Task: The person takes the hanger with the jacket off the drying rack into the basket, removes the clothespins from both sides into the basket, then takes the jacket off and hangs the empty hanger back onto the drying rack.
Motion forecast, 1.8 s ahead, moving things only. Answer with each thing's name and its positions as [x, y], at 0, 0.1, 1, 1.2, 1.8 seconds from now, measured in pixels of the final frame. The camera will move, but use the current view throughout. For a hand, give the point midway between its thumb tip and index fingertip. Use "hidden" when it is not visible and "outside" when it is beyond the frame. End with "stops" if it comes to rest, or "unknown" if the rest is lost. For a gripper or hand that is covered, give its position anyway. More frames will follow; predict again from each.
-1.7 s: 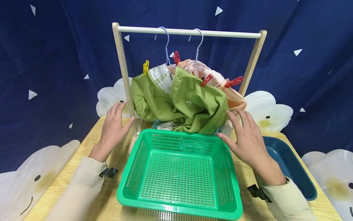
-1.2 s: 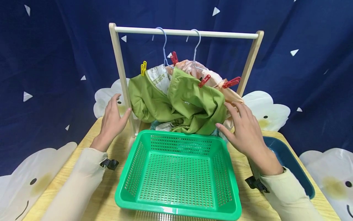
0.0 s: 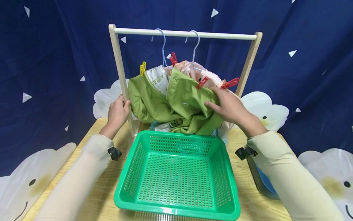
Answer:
right hand: [208, 96] [207, 96] [200, 102] [200, 103] [205, 103]

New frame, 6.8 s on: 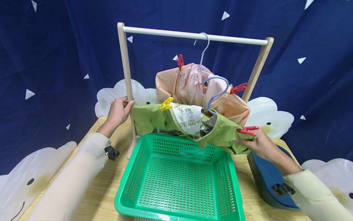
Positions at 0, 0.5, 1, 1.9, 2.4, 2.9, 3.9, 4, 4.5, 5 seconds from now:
green jacket on a blue hanger: [191, 126] [188, 131] [186, 136] [182, 135] [182, 135] [183, 134] stops
red clothespin: [247, 131] [243, 141] [235, 150] [229, 151] [229, 150] [229, 149] [229, 147] [228, 146] [228, 141] [228, 143]
yellow clothespin: [166, 104] [161, 119] [156, 132] [153, 138] [153, 136] [154, 134] [154, 133] [155, 131] [157, 127] [156, 127]
left hand: [136, 101] [136, 101] [136, 101] [136, 101] [129, 105] [145, 133] [147, 141] [148, 140] [150, 136] [150, 135]
right hand: [237, 140] [234, 151] [228, 158] [222, 160] [222, 159] [222, 158] [229, 155] stops

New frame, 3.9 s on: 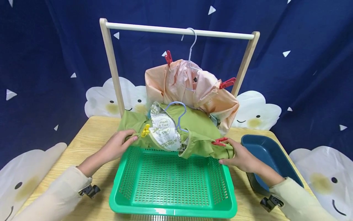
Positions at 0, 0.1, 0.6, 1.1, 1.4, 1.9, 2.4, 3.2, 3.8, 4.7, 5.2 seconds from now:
red clothespin: [220, 142] [219, 141] [219, 136] [219, 137] [219, 137] [220, 137] [220, 137] [220, 137] [221, 137] [237, 128] [249, 128]
left hand: [139, 140] [139, 139] [141, 135] [141, 133] [142, 134] stops
right hand: [220, 150] [219, 148] [219, 146] [219, 149] [221, 149] [223, 135] [223, 136] [223, 136] [225, 135] [242, 127] [254, 127]

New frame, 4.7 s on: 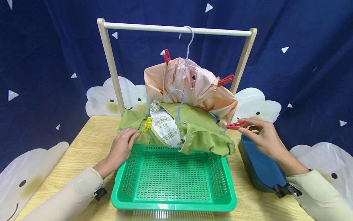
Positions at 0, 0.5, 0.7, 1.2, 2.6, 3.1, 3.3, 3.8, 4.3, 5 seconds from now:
red clothespin: [235, 125] [248, 125] [250, 125] [256, 130] [250, 144] [250, 146] [249, 147] stops
right hand: [240, 124] [252, 124] [256, 125] [260, 129] [254, 145] unknown

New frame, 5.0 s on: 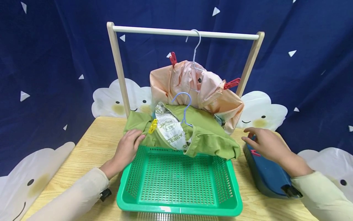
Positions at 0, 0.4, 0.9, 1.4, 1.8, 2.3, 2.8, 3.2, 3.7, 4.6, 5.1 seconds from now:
green jacket on a blue hanger: [183, 131] [182, 131] [182, 130] [182, 130] [182, 129] [181, 126] [182, 124] [182, 123] [182, 123] [185, 124] [181, 127]
yellow clothespin: [153, 126] [153, 126] [153, 126] [153, 126] [153, 126] [153, 126] [153, 126] [153, 126] [153, 126] [150, 130] [165, 143]
right hand: [244, 135] [233, 135] [218, 138] [199, 140] [184, 143] [172, 138] [159, 131] [155, 124] [158, 126] [158, 132] [171, 144]

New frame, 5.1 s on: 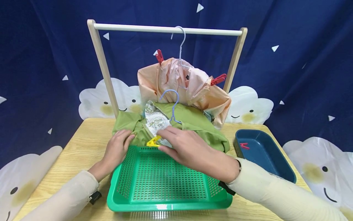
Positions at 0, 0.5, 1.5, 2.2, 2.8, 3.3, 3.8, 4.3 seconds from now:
yellow clothespin: [154, 142] [179, 139] [222, 135] [240, 134] [246, 134] [251, 138] [251, 145] [249, 149]
right hand: [159, 142] [185, 140] [228, 134] [246, 131] [252, 133] [256, 136] [257, 144] [255, 148]

